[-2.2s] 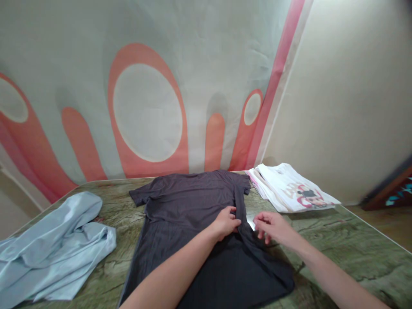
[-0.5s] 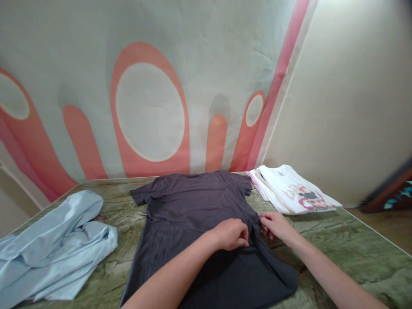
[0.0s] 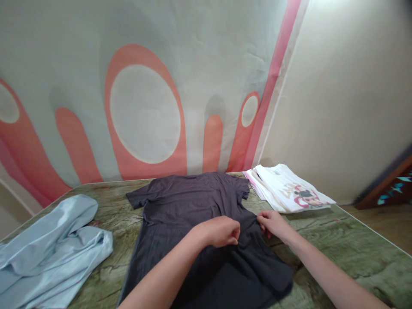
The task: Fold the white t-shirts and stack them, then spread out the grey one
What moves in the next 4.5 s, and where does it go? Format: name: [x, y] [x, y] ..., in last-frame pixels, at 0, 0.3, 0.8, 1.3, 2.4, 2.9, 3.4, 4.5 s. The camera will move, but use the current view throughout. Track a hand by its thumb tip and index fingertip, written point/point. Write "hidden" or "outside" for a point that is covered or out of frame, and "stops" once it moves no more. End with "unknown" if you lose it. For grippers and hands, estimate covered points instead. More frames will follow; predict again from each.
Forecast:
dark grey t-shirt: [193, 223] [192, 219] [193, 218] [219, 222] [205, 215] [208, 215] [206, 216] [208, 219]
left hand: [237, 244]/[236, 242] [241, 216]/[243, 217] [248, 190]/[247, 187] [240, 180]/[241, 179] [222, 242]/[221, 243] [222, 250]/[223, 239] [218, 250]/[217, 246] [203, 223]/[205, 209]
right hand: [258, 220]/[258, 223] [256, 222]/[258, 228] [255, 230]/[259, 231] [268, 222]/[260, 213] [272, 228]/[281, 228] [277, 233]/[279, 229] [279, 234]/[283, 234] [244, 203]/[239, 194]

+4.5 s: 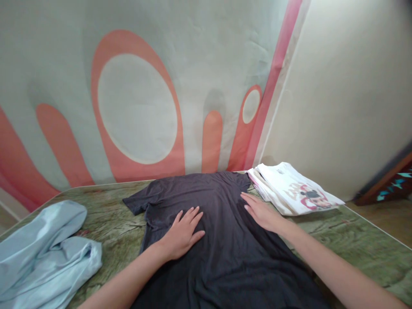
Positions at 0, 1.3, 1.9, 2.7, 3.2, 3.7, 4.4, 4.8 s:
dark grey t-shirt: [209, 225] [206, 225] [199, 222] [204, 220] stops
left hand: [204, 231]/[206, 214] [224, 204]/[223, 195] [236, 241]/[237, 220] [248, 224]/[246, 208] unknown
right hand: [248, 206]/[242, 196] [245, 243]/[241, 222] [243, 205]/[241, 194] [256, 203]/[255, 199] [256, 208]/[256, 200] [262, 219]/[258, 211] [259, 210]/[252, 209] [237, 201]/[231, 196]

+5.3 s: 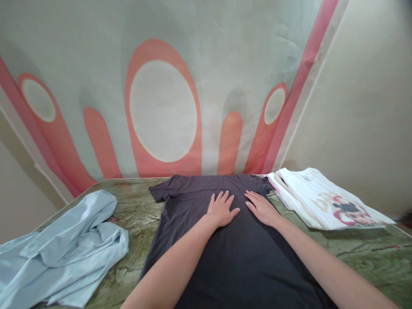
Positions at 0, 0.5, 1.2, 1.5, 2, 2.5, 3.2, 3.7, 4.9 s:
dark grey t-shirt: [224, 230] [221, 227] [214, 230] [214, 229] [212, 231] [209, 234] [211, 234] [215, 234] [217, 221]
left hand: [240, 209]/[235, 196] [192, 206]/[187, 195] [159, 197]/[158, 200] [167, 200]/[163, 203] [168, 202]/[163, 199] [168, 203]/[163, 200] [166, 200]/[163, 199] [190, 214]/[190, 204] [177, 298]/[191, 270]
right hand: [248, 203]/[244, 195] [247, 205]/[245, 195] [248, 207]/[245, 196] [248, 207]/[245, 197] [242, 208]/[238, 201] [142, 297]/[146, 270] outside/[134, 271] [241, 229]/[238, 215] [320, 293]/[301, 274]

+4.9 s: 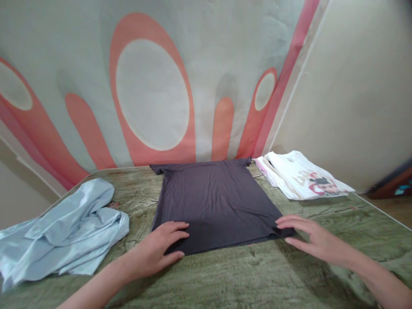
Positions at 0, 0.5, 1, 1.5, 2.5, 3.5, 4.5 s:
dark grey t-shirt: [211, 197] [212, 200] [212, 199] [213, 201] [212, 209] [214, 210] [220, 214]
left hand: [180, 255]/[190, 236] [157, 257]/[168, 251] [143, 252]/[150, 253] [135, 266]/[146, 264] [149, 294]/[156, 275] [197, 218]/[198, 201] [219, 207]/[214, 192]
right hand: [291, 241]/[279, 231] [295, 235]/[285, 231] [300, 234]/[299, 235] [302, 241]/[299, 242] [321, 263]/[309, 261] [242, 200]/[242, 187] [222, 186]/[221, 178]

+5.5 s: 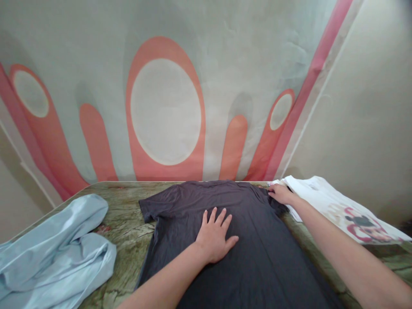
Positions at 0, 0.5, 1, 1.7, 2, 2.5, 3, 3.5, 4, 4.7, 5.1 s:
dark grey t-shirt: [222, 249] [221, 245] [222, 246] [223, 245] [222, 246] [221, 247] [223, 246] [224, 244] [217, 241] [216, 244] [219, 247]
right hand: [267, 192]/[270, 195] [278, 190]/[278, 189] [235, 182]/[236, 181] [208, 184]/[209, 183] [206, 187]/[210, 188] [206, 182]/[208, 181] [205, 189]/[204, 183] [212, 199]/[208, 198] [208, 209]/[205, 201] stops

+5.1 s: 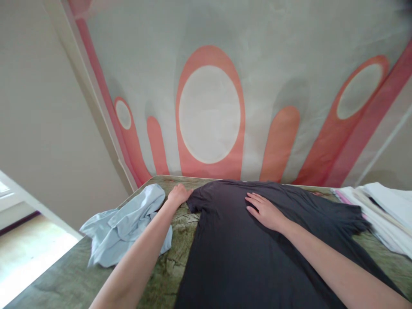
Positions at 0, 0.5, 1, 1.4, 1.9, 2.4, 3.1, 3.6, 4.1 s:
dark grey t-shirt: [261, 249] [261, 246] [261, 246] [262, 239] [261, 246] [265, 245] [257, 247] [250, 243] [254, 241]
left hand: [193, 191]/[186, 192] [189, 189]/[188, 189] [194, 199]/[188, 204] [200, 206]/[195, 203] [193, 200]/[191, 199] [194, 200]/[192, 195] [202, 202]/[200, 195] [225, 225]/[227, 207] [239, 198]/[234, 188]
right hand: [248, 208]/[245, 199] [248, 209]/[245, 200] [247, 209]/[244, 201] [203, 240]/[203, 241] [193, 255]/[194, 238] [190, 287]/[184, 250] [297, 235]/[289, 216] [265, 246]/[260, 223] [290, 185]/[288, 184]

